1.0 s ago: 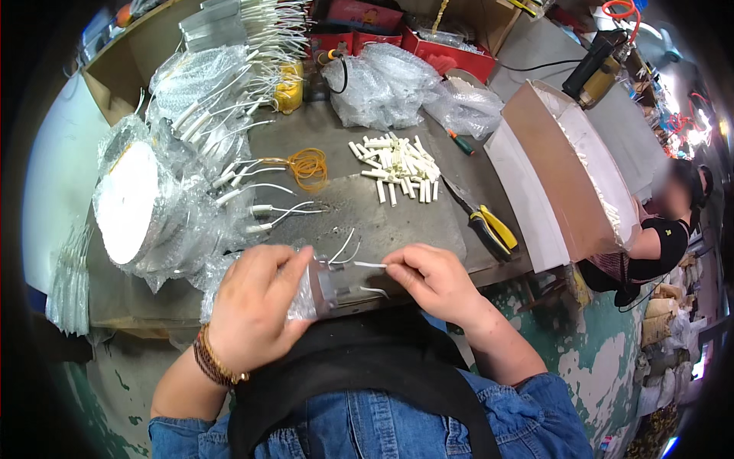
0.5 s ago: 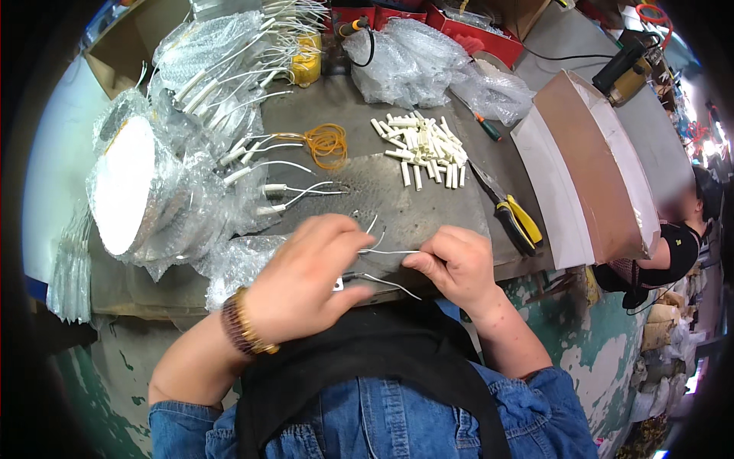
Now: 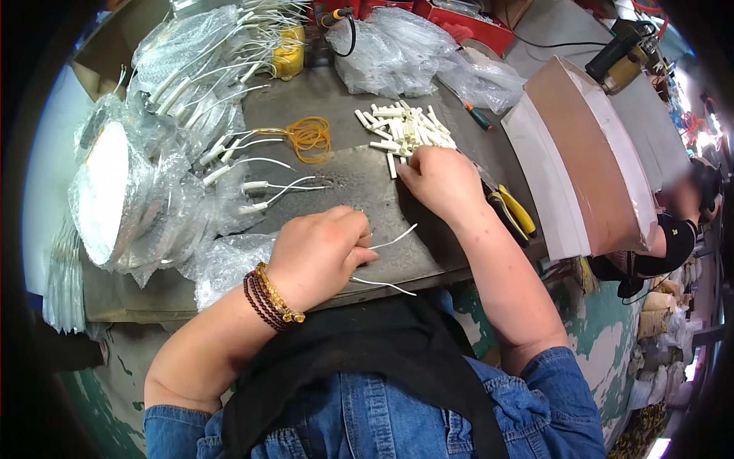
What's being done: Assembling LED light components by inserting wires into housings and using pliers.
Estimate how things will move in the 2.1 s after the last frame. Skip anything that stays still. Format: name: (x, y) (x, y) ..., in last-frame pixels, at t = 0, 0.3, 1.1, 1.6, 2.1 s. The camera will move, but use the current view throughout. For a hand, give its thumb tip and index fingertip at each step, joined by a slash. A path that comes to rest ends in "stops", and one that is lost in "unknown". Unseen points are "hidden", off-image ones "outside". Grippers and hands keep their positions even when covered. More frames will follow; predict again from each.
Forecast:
bubble-wrapped LED light with metal bracket and wires: (270, 267) (268, 267) (270, 272) (272, 282) (259, 273)
short white sleeve tube: (417, 196) (426, 212) (364, 253) (344, 265) (320, 251)
left hand: (370, 256)/(354, 246) (371, 256)/(358, 248) (319, 313)/(311, 237) (319, 317)/(314, 245) (299, 311)/(293, 236)
right hand: (406, 165)/(420, 173) (434, 225)/(435, 220) (389, 262)/(387, 251) (363, 277)/(363, 259) (376, 279)/(386, 271)

